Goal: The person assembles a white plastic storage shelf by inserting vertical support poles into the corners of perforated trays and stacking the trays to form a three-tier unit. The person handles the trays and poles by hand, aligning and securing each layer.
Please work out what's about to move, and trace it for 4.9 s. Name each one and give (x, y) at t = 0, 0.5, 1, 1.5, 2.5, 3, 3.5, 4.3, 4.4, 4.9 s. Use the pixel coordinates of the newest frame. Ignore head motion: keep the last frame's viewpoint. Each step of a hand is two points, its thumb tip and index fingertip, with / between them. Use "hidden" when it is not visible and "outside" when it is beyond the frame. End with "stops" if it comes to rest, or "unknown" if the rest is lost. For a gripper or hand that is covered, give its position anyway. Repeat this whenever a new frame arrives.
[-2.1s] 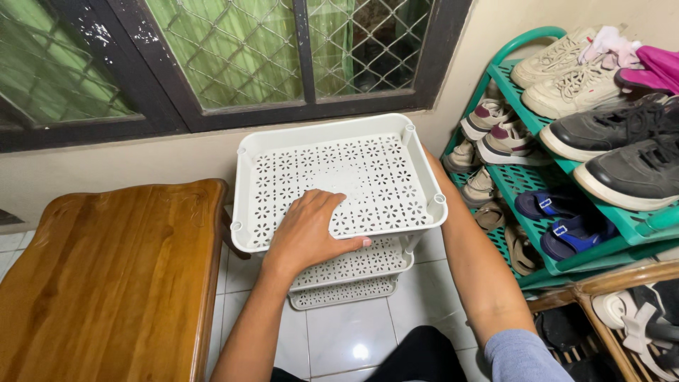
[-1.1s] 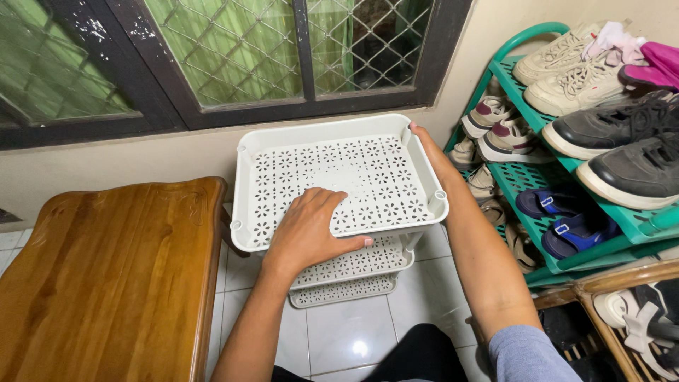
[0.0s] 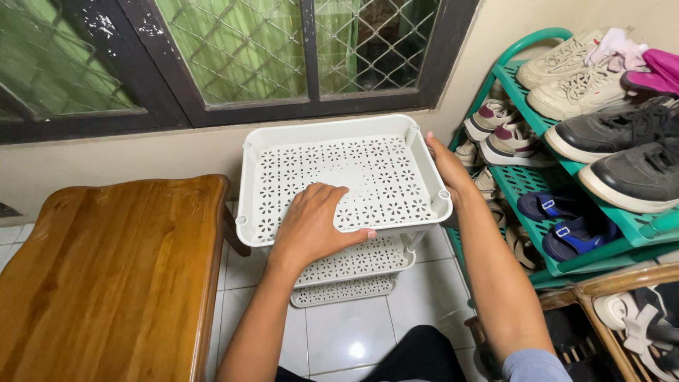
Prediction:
left hand: (371, 238)/(343, 191) (369, 236)/(341, 191) (275, 195)/(252, 176) (276, 184)/(233, 170) (277, 193)/(242, 179) (240, 207)/(258, 199) (240, 220)/(261, 207) (242, 228)/(259, 211) (239, 233)/(259, 214) (279, 263)/(275, 258)
right hand: (430, 132)/(413, 141) (431, 195)/(438, 175) (435, 203)/(430, 188) (435, 195)/(430, 183) (443, 206)/(442, 176) (442, 204)/(441, 174) (440, 204)/(441, 175) (446, 205)/(436, 189) (451, 210)/(436, 192) (412, 242)/(413, 233)

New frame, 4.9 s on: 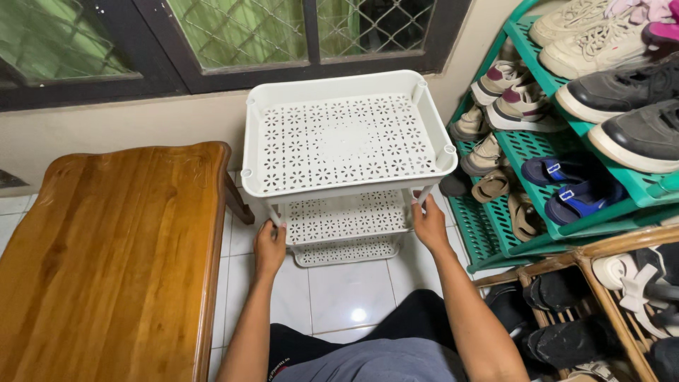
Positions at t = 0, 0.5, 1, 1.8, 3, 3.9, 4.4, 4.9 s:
left hand: (284, 225)/(280, 221) (284, 228)/(282, 228) (285, 234)/(277, 225) (281, 234)/(277, 229) (284, 242)/(270, 230) (156, 378)/(122, 380) (156, 379)/(122, 380) (252, 231)/(233, 211)
right hand: (415, 202)/(417, 194) (414, 208)/(416, 205) (405, 221)/(417, 205) (409, 227)/(416, 208) (406, 225)/(417, 206) (380, 234)/(383, 220) (367, 235)/(371, 220) (460, 168)/(472, 154)

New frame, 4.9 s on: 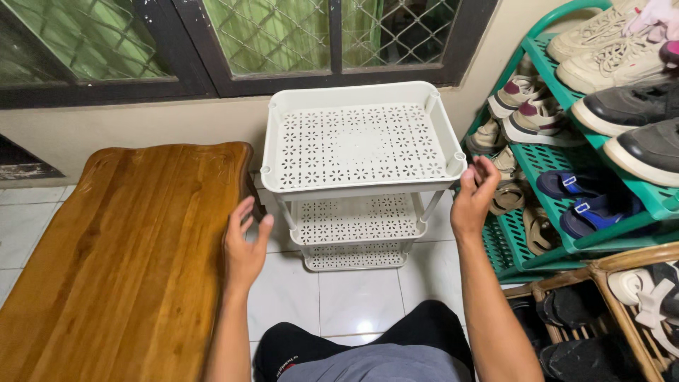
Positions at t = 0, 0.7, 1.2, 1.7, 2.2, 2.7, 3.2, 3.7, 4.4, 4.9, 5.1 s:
left hand: (268, 219)/(251, 201) (263, 165)/(278, 160) (344, 204)/(332, 158) (326, 198)/(322, 184) (329, 196)/(324, 182) (327, 197)/(322, 185) (330, 198)/(325, 187) (329, 198)/(324, 185) (333, 196)/(327, 182) (332, 196)/(325, 185) (338, 201)/(328, 187)
right hand: (469, 171)/(481, 158) (456, 153)/(447, 140) (375, 192)/(386, 154) (383, 197)/(399, 182) (385, 197)/(398, 180) (386, 196)/(399, 180) (385, 197)/(399, 181) (384, 195)/(396, 179) (387, 194)/(402, 180) (387, 198)/(402, 181) (384, 199)/(400, 183)

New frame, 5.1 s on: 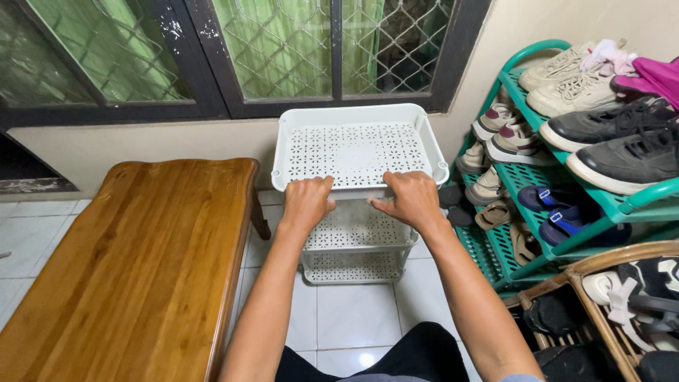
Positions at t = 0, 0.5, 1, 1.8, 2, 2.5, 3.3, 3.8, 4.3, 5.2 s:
white perforated plastic tray: hidden hidden hidden outside outside outside outside (100, 316) (133, 298) (141, 294)
bundle of white support poles: hidden hidden hidden hidden hidden outside outside outside (130, 309) (139, 305)
left hand: (332, 203)/(324, 190) (335, 195)/(338, 178) (338, 198)/(337, 175) (282, 223)/(268, 190) (259, 232)/(241, 199) (100, 355)/(56, 353) (132, 332)/(121, 340) (176, 289)/(149, 274) (175, 305)/(136, 295) (168, 295)/(154, 302)
right hand: (373, 200)/(387, 185) (374, 194)/(372, 184) (369, 197)/(369, 178) (302, 212)/(295, 181) (276, 219)/(267, 188) (176, 279)/(160, 253) (175, 310)/(165, 285) (206, 272)/(208, 255) (226, 254)/(224, 240) (232, 261)/(237, 235)

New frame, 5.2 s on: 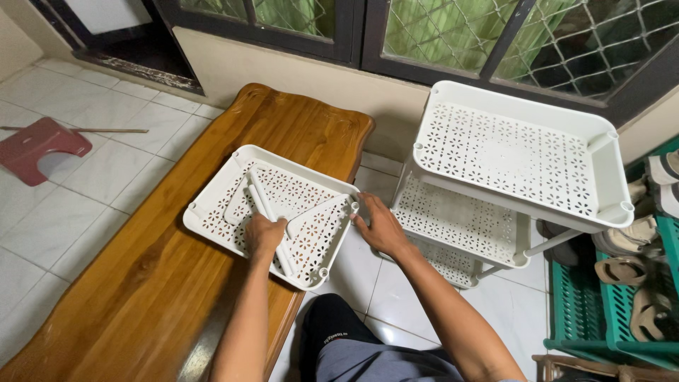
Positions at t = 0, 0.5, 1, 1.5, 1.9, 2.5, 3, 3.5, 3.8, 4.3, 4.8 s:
bundle of white support poles: (269, 223) (260, 222) (328, 202) (448, 241) (496, 269) (513, 276) (523, 266) (523, 269) (520, 268) (521, 266) (520, 261)
left hand: (284, 221)/(269, 222) (273, 216)/(269, 217) (339, 196)/(336, 191) (438, 222)/(446, 222) (494, 233)/(497, 227) (511, 236)/(521, 221) (518, 220)/(518, 179) (510, 213)/(512, 193) (514, 252)/(518, 244) (520, 248)/(516, 250) (514, 239)/(518, 241)
right hand: (353, 217)/(362, 193) (353, 217)/(360, 194) (340, 241)/(340, 217) (423, 277)/(420, 259) (454, 291)/(447, 285) (477, 299)/(453, 279) (478, 293)/(456, 277) (483, 288)/(456, 276) (486, 287)/(463, 276) (482, 289)/(462, 273) (482, 284)/(473, 288)

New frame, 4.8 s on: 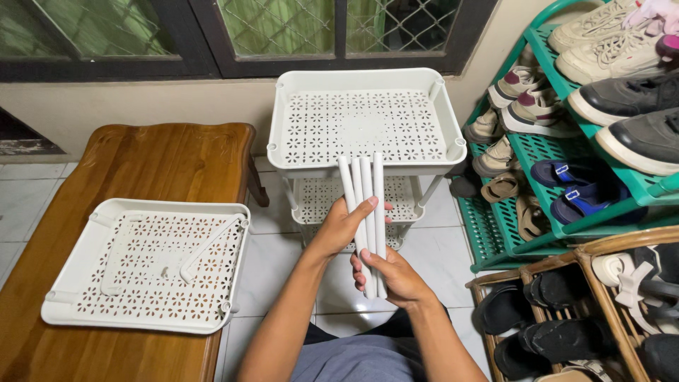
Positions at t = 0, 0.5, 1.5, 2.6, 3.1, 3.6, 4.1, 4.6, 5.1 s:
bundle of white support poles: (367, 225) (376, 219) (370, 218) (344, 219) (341, 220) (346, 219) (348, 216) (353, 214) (326, 175)
single white support pole: hidden hidden hidden (390, 216) (395, 209) (375, 220) (370, 221) (382, 217) (426, 205)
left hand: (373, 201)/(382, 200) (357, 207)/(365, 200) (362, 207)/(367, 207) (360, 199)/(361, 202) (361, 207)/(359, 205) (365, 206)/(368, 199) (368, 208)/(371, 200) (371, 201)/(375, 196) (339, 155)/(345, 140)
right hand: (364, 251)/(360, 258) (371, 242)/(358, 236) (368, 240)/(356, 234) (368, 239)/(355, 234) (398, 223)/(381, 229) (374, 241)/(365, 235) (372, 246)/(368, 239) (377, 246)/(372, 233) (410, 229)/(406, 216)

